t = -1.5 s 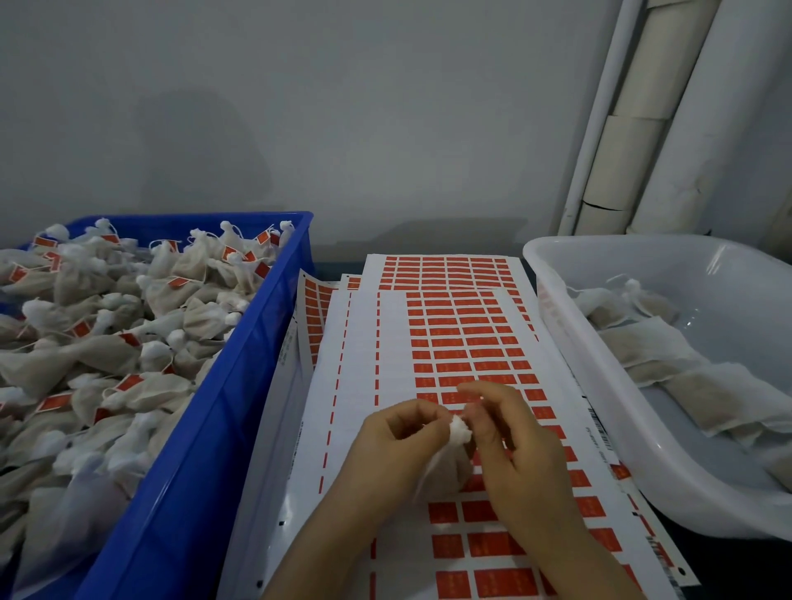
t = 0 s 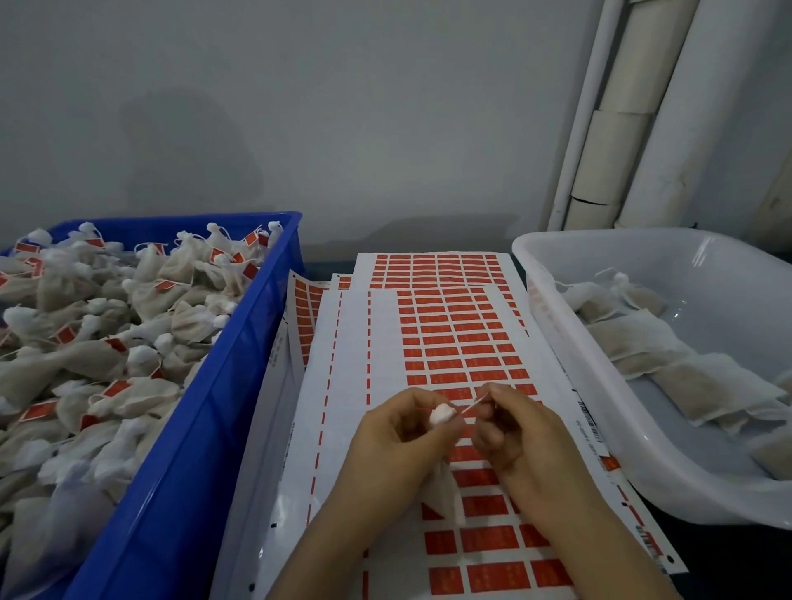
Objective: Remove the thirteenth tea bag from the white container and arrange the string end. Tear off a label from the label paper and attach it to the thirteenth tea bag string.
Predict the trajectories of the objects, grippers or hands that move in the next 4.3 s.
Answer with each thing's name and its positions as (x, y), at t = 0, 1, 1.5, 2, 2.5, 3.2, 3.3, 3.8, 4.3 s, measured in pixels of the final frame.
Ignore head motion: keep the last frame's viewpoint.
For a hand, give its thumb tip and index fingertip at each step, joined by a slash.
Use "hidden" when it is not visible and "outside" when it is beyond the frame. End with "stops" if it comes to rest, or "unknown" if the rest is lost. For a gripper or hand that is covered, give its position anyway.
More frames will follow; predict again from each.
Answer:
drawstring tea bag: (443, 480) (439, 497) (434, 494) (403, 442) (393, 431) (412, 448) (418, 451) (433, 463) (434, 465)
left hand: (461, 408)/(459, 407) (468, 425)/(478, 421) (456, 408)/(460, 431) (386, 366)/(397, 380) (363, 357)/(379, 364) (391, 374)/(409, 377) (397, 377)/(415, 381) (418, 386)/(436, 389) (423, 385)/(437, 388)
right hand: (484, 383)/(472, 408) (512, 367)/(499, 373) (492, 379)/(465, 381) (428, 577)/(435, 487) outside/(422, 505) (414, 566)/(414, 580) (399, 585)/(406, 534) outside/(407, 518) outside

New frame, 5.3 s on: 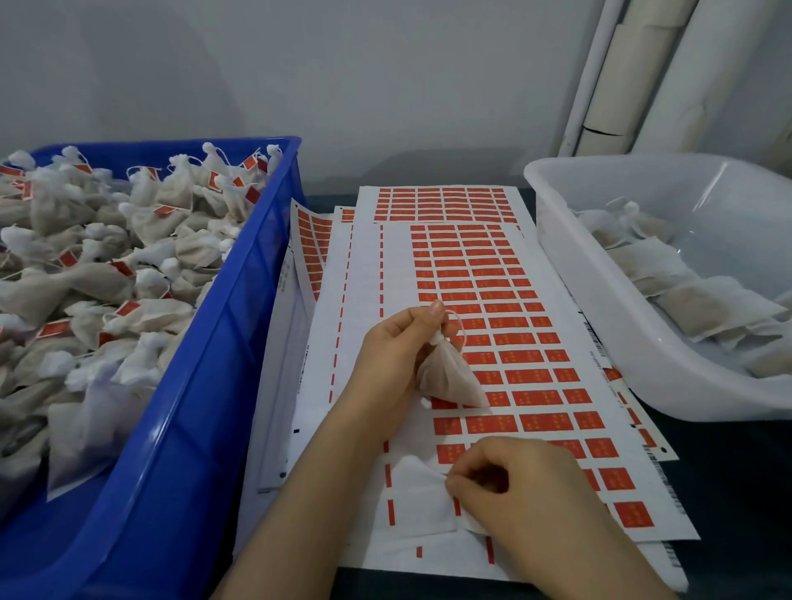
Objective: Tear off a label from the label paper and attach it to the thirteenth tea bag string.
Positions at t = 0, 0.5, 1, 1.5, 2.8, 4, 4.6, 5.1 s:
red sticker label: hidden hidden hidden hidden (548, 387) (479, 286) (476, 291) (463, 298)
left hand: (442, 304)/(455, 311) (448, 313)/(458, 314) (448, 309)/(461, 310) (447, 310)/(461, 311) (450, 310)/(461, 315) (426, 285)/(431, 268) (449, 304)/(464, 291) (453, 302)/(468, 298)
right hand: (438, 461)/(434, 455) (450, 453)/(459, 471) (452, 438)/(456, 457) (440, 455)/(451, 472) (567, 358)/(552, 383) (492, 287)/(471, 267) (480, 296)/(483, 253) (469, 305)/(478, 264)

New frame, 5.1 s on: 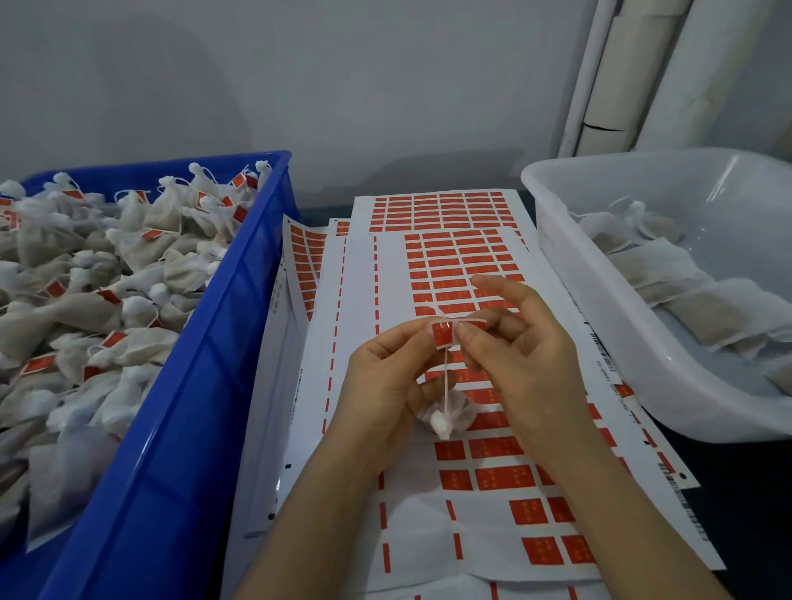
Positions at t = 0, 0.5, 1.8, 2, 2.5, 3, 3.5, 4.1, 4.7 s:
red sticker label: (450, 332) (454, 332) (466, 351) (471, 361) (462, 354) (458, 331) (458, 328) (456, 330) (443, 320)
left hand: (445, 328)/(462, 320) (449, 329)/(467, 320) (467, 337)/(480, 349) (464, 343)/(479, 340) (466, 337)/(462, 319) (453, 334)/(446, 338) (456, 340)/(455, 312) (466, 341)/(466, 326) (433, 322)/(438, 317)
right hand: (461, 331)/(470, 285) (465, 330)/(474, 280) (502, 293)/(465, 282) (472, 316)/(432, 314) (463, 322)/(455, 321) (473, 312)/(468, 315) (468, 321)/(460, 315) (465, 323)/(455, 316) (441, 330)/(457, 322)

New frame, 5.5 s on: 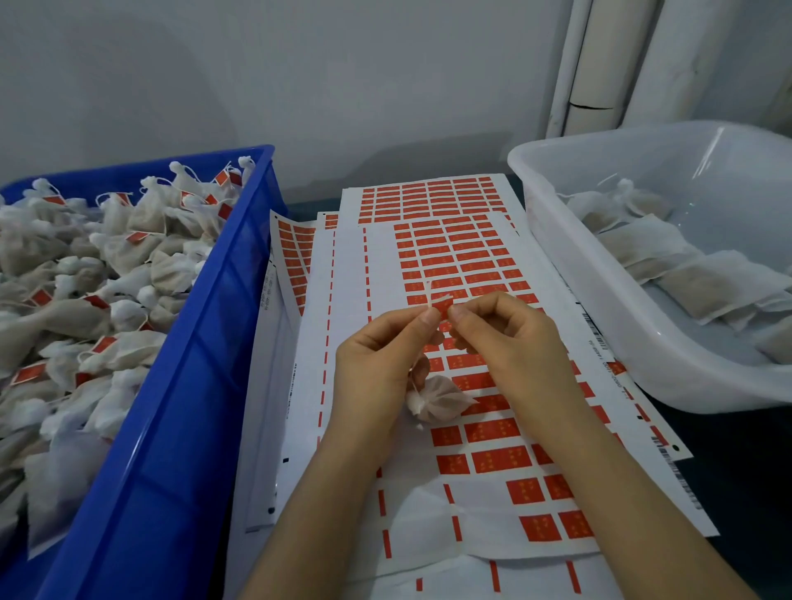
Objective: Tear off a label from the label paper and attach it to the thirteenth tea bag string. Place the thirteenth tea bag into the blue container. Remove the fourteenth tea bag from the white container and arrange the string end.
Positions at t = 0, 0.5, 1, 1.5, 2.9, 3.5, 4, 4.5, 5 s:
drawstring tea bag: (438, 401) (439, 401) (438, 402) (441, 400) (449, 345) hidden hidden hidden hidden
red sticker label: (442, 308) (439, 319) (437, 324) (416, 327) hidden hidden hidden hidden hidden
drawstring tea bag: (719, 285) (719, 285) (719, 285) (719, 285) (719, 285) (719, 285) (719, 285) (719, 285) (698, 284)
left hand: (430, 309)/(439, 304) (421, 308)/(436, 311) (429, 313)/(433, 312) (402, 322)/(408, 326) (437, 310)/(437, 309) unknown
right hand: (449, 306)/(453, 311) (437, 315)/(444, 306) (441, 313)/(447, 310) (443, 308)/(444, 291) (449, 304)/(437, 308) (451, 308)/(429, 326) (467, 296)/(447, 317) (585, 215)/(541, 232) (696, 289)/(723, 288)

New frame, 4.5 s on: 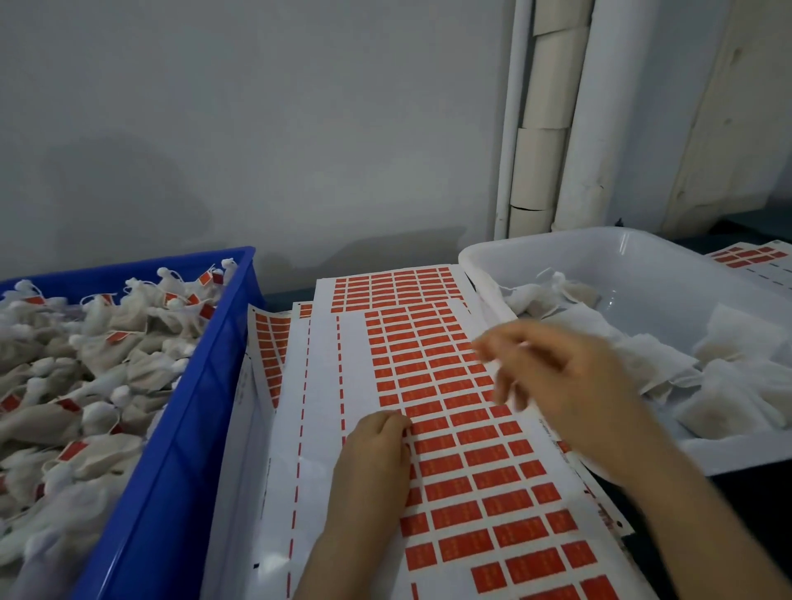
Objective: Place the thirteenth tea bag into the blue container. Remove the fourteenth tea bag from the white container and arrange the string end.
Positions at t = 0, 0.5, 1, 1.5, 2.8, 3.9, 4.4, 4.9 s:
drawstring tea bag: (652, 359) (623, 364) (615, 370) (563, 319) (402, 426) (392, 441) (391, 440) (400, 448)
left hand: (418, 430)/(410, 407) (422, 431)/(413, 410) (423, 434)/(412, 411) (417, 423)/(412, 405) (432, 415)/(416, 403) (413, 401)/(407, 405) (405, 406)/(402, 409) (396, 400)/(411, 395)
right hand: (494, 340)/(470, 346) (621, 370)/(642, 367) (615, 368)/(615, 361) (546, 288)/(551, 238) (407, 407)/(402, 398) (432, 387)/(429, 392) (469, 368)/(458, 372) (408, 413)/(402, 376)

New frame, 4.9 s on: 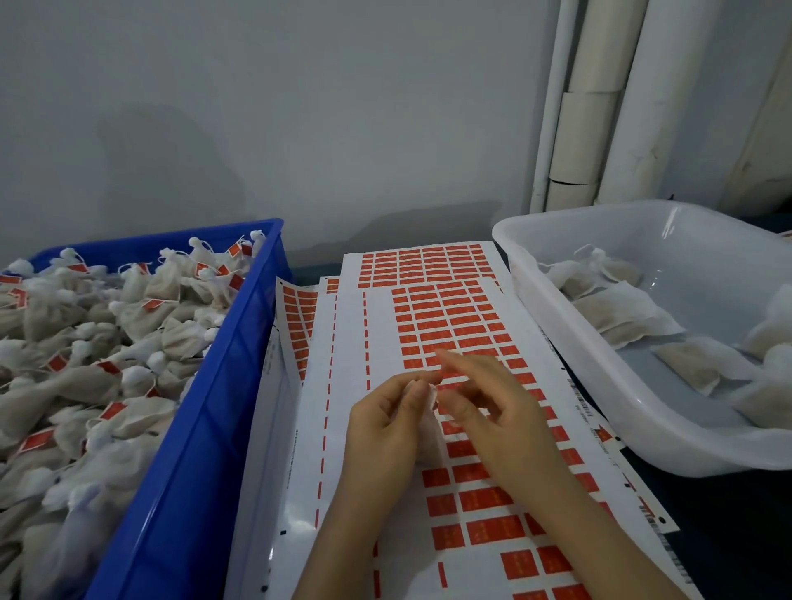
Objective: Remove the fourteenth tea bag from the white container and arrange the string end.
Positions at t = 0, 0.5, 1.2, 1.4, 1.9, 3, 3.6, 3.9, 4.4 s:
drawstring tea bag: (428, 427) (435, 428) (413, 412) (432, 413) (421, 392) (426, 410) (423, 401) (422, 402) (429, 415)
left hand: (425, 377)/(441, 373) (431, 383)/(443, 367) (442, 384)/(434, 373) (466, 396)/(448, 386) (422, 389)/(422, 388) (419, 394)/(429, 394) (397, 381)/(411, 405) (408, 380)/(416, 377) (411, 377)/(431, 394)
right hand: (438, 391)/(433, 353) (439, 389)/(435, 372) (437, 393)/(438, 394) (459, 375)/(460, 380) (445, 397)/(441, 398) (421, 429)/(417, 427) (419, 424)/(425, 422) (422, 422)/(425, 423) (442, 400)/(438, 402)

